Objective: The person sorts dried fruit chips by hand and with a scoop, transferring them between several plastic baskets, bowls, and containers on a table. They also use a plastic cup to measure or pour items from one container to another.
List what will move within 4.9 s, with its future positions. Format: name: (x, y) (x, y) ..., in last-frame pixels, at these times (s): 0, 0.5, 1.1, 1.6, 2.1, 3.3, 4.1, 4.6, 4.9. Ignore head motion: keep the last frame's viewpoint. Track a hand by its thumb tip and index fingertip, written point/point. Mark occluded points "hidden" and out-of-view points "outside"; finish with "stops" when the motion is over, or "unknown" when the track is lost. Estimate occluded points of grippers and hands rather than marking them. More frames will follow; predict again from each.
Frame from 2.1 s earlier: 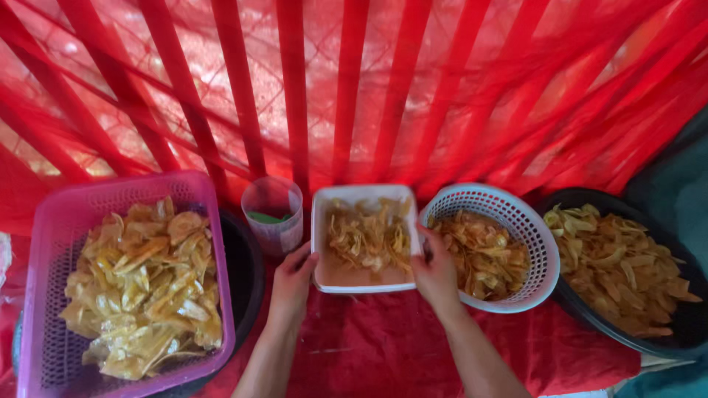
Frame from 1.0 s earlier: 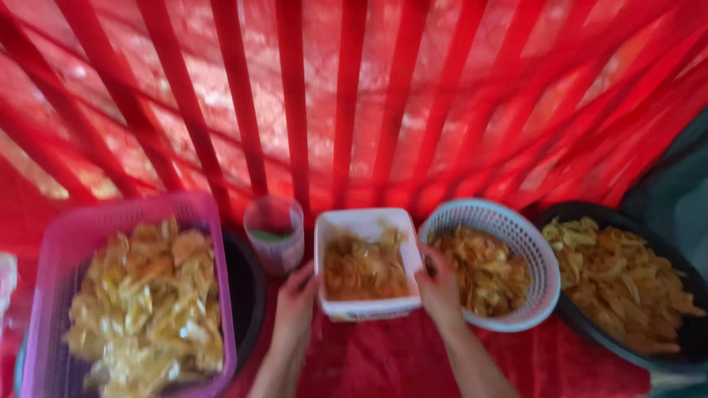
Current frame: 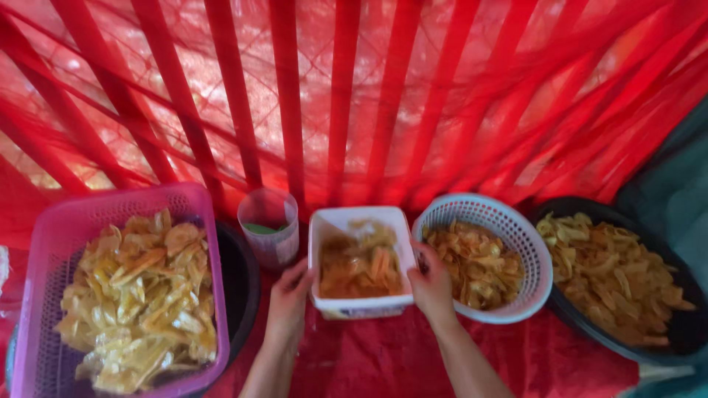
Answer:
right hand: (413, 268)/(409, 244) (414, 266)/(412, 240) (421, 273)/(425, 242) (423, 281)/(425, 247) (420, 275)/(422, 242) (416, 274)/(414, 247) (420, 279)/(419, 247) (420, 278)/(421, 248) (423, 279)/(428, 246)

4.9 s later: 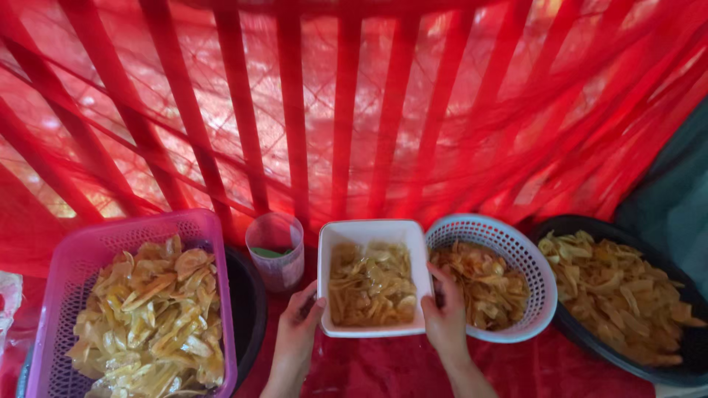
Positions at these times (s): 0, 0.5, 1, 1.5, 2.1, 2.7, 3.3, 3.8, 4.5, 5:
white square plastic tub: (373, 279) (369, 282) (369, 292) (370, 292) (368, 277) (367, 273) (364, 291) (368, 289) (369, 272) (370, 270)
right hand: (426, 299)/(430, 266) (425, 300)/(424, 266) (423, 306)/(420, 275) (424, 300)/(419, 270) (421, 297)/(424, 267) (420, 298)/(424, 269) (416, 301)/(412, 274) (420, 302)/(417, 277) (421, 298)/(425, 268) (420, 296)/(428, 266)

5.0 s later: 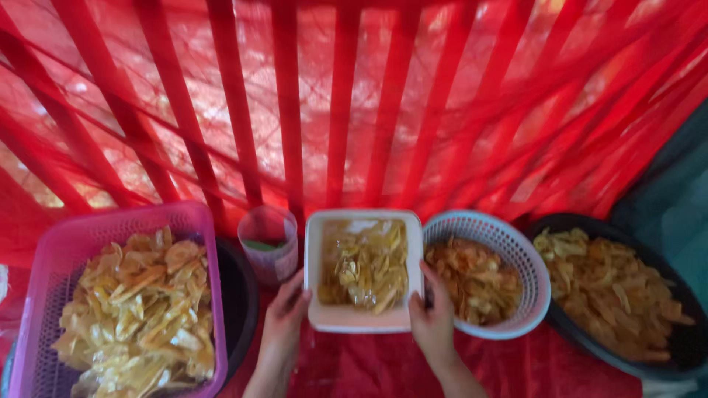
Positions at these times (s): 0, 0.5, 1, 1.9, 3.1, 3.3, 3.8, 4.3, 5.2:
white square plastic tub: (364, 271) (363, 283) (361, 281) (356, 281) (361, 285) (364, 286) (362, 284) (357, 291) (360, 285)
left hand: (308, 294)/(308, 275) (310, 307)/(308, 287) (309, 302)/(306, 281) (308, 303)/(307, 286) (309, 307)/(307, 287) (309, 303)/(306, 282) (307, 300)/(305, 280) (305, 301)/(302, 283) (307, 311)/(305, 294)
right hand: (414, 297)/(422, 267) (417, 305)/(421, 274) (414, 304)/(420, 273) (409, 295)/(406, 266) (415, 309)/(422, 279) (417, 306)/(419, 274) (417, 301)/(418, 268) (413, 308)/(413, 276) (414, 307)/(417, 275)

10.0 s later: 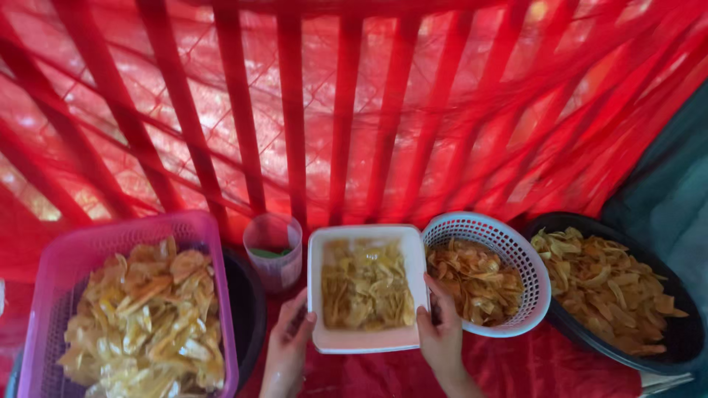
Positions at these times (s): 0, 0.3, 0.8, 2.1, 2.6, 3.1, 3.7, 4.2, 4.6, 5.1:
right hand: (421, 310)/(428, 279) (420, 311)/(428, 281) (418, 310)/(425, 281) (418, 308)/(425, 277) (421, 309)/(427, 279) (420, 311)/(423, 279) (419, 301)/(426, 271) (422, 302)/(428, 272) (418, 301)/(414, 273) (417, 305)/(412, 275)

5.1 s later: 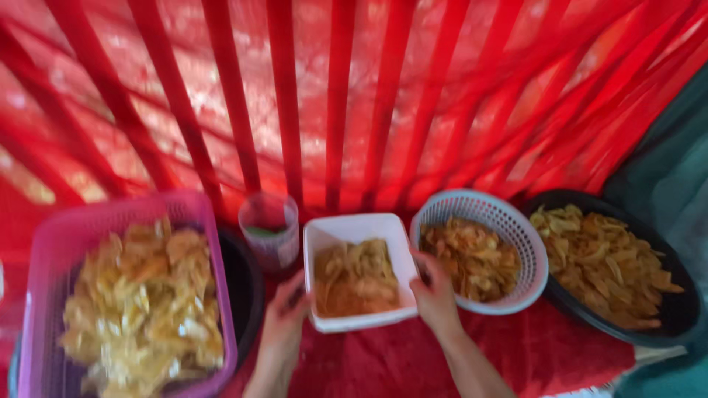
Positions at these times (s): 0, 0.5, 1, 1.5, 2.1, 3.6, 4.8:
white square plastic tub: (360, 272) (353, 271) (351, 290) stops
light blue round colander: (479, 251) (479, 251) (480, 244) (511, 206) (506, 215) (154, 189) (3, 181)
left hand: (309, 290)/(305, 269) (303, 294)/(301, 275) (297, 315)/(292, 294) (193, 382)/(184, 349) outside (50, 350)/(21, 325) (58, 336)/(21, 318)
right hand: (416, 282)/(411, 253) (464, 294)/(469, 275) (529, 265)/(552, 253) (576, 204)/(606, 186) (577, 212)/(594, 197) (135, 145)/(110, 65) (94, 228)/outside

